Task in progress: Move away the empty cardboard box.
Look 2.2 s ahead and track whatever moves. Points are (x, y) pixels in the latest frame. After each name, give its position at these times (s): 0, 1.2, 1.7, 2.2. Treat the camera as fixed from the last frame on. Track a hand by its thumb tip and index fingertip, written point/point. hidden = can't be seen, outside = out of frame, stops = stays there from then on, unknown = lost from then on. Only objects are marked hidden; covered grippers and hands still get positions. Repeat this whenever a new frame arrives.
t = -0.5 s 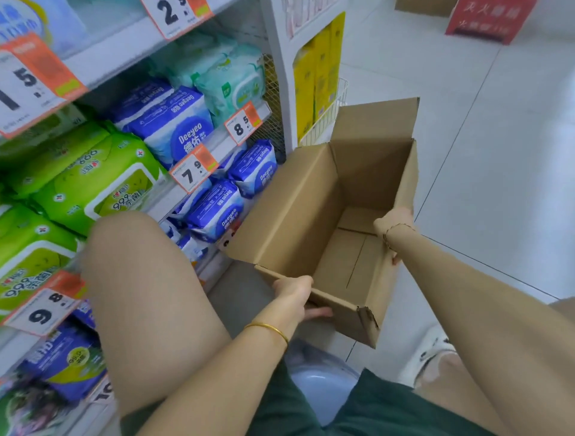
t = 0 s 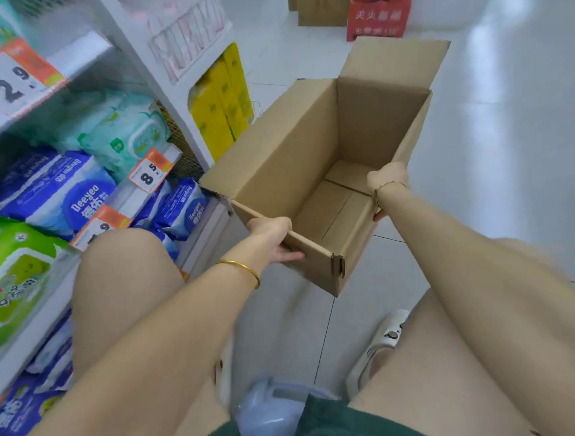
open empty cardboard box: (331, 171) outside outside outside
left hand: (291, 233)/(277, 225) outside outside outside
right hand: (376, 181)/(379, 180) outside outside outside

